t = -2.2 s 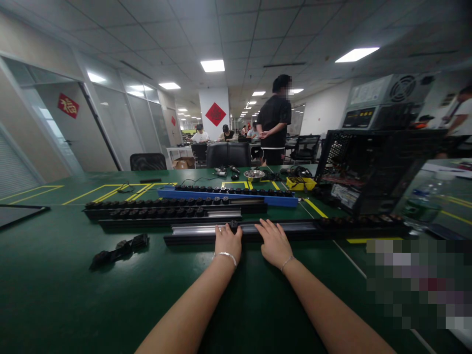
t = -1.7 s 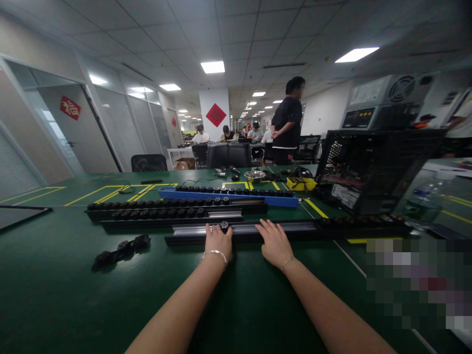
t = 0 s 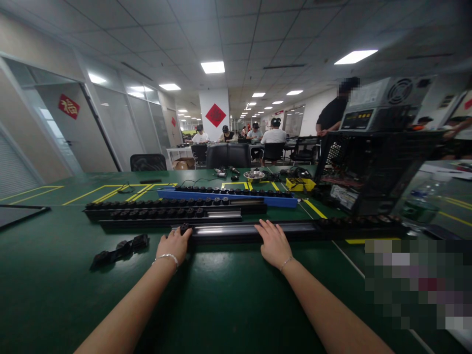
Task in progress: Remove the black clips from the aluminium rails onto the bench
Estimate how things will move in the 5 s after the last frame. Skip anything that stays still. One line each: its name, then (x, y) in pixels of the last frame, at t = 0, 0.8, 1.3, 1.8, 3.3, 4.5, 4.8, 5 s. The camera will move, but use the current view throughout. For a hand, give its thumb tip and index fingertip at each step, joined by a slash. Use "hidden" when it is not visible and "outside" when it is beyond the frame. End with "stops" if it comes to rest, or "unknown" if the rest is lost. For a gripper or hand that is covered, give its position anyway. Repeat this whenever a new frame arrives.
black clip: (184, 228) (162, 230) (142, 239) (150, 242) hidden hidden hidden hidden
black clip: hidden hidden hidden hidden (300, 226) (275, 228) (270, 228) (267, 229)
left hand: (179, 240)/(190, 230) (158, 243)/(169, 231) (141, 253)/(148, 239) (205, 252)/(203, 235) (209, 244)/(210, 233) (245, 249)/(258, 237) (254, 247)/(268, 236) (254, 246)/(269, 235)
right hand: (266, 243)/(255, 226) (266, 244)/(255, 227) (262, 240)/(258, 233) (254, 245)/(252, 243) (299, 229)/(300, 219) (281, 234)/(274, 224) (279, 236)/(270, 223) (278, 238)/(266, 223)

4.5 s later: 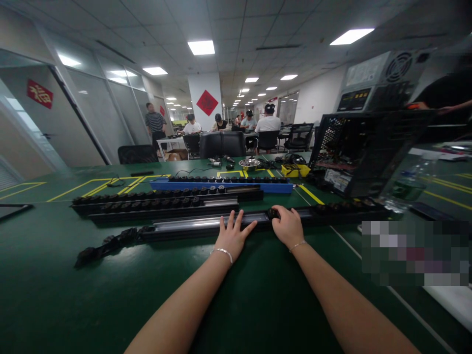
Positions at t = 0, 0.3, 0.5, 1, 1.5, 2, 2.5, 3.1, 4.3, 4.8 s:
black clip: (272, 212) (267, 213) (264, 214) (257, 214) (256, 214) (247, 215) (242, 215) (228, 215) (199, 219) (189, 219)
left hand: (243, 235)/(256, 222) (252, 232)/(265, 220) (252, 231)/(266, 219) (256, 226)/(266, 216) (254, 228)/(263, 217) (248, 226)/(254, 218) (244, 227)/(248, 219) (228, 228)/(235, 219) (195, 231)/(206, 221) (181, 234)/(194, 222)
right hand: (278, 218)/(271, 209) (276, 220)/(267, 208) (275, 222)/(263, 209) (272, 225)/(258, 209) (274, 227)/(264, 211) stops

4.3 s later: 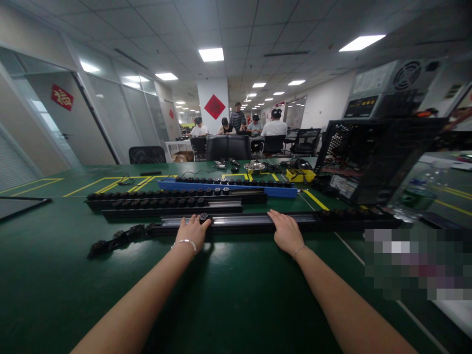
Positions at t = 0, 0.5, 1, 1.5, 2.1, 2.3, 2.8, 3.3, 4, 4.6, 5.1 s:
black clip: (204, 218) (194, 218) (183, 218) (174, 219) (160, 220) (158, 220) (150, 221) (145, 223) stops
left hand: (199, 230)/(210, 221) (186, 232)/(199, 221) (174, 234)/(189, 222) (165, 234)/(180, 222) (151, 239)/(167, 223) (150, 239)/(166, 223) (144, 238)/(157, 223) (145, 236)/(151, 224) (228, 229)/(226, 215) (237, 233)/(236, 220) (236, 234)/(235, 223)
right hand: (281, 229)/(268, 214) (281, 229)/(268, 213) (280, 229)/(268, 213) (280, 229)/(268, 214) (280, 229)/(268, 214) (280, 229)/(268, 214) (281, 229)/(268, 214) (280, 229)/(268, 214) (279, 228)/(268, 214) (308, 217)/(316, 208) (305, 217)/(309, 207)

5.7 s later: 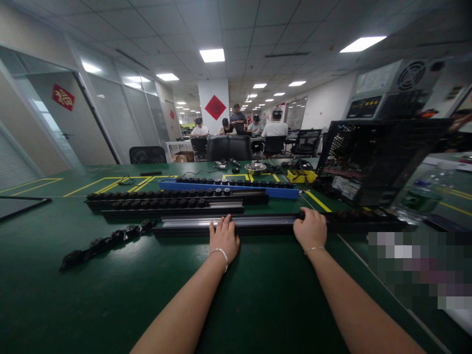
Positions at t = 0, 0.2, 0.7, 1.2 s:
black clip: (301, 215) (299, 215) (290, 216) (279, 217)
right hand: (302, 219)/(301, 209) (300, 220)/(298, 209) (294, 221)/(288, 210) (287, 223)/(278, 211)

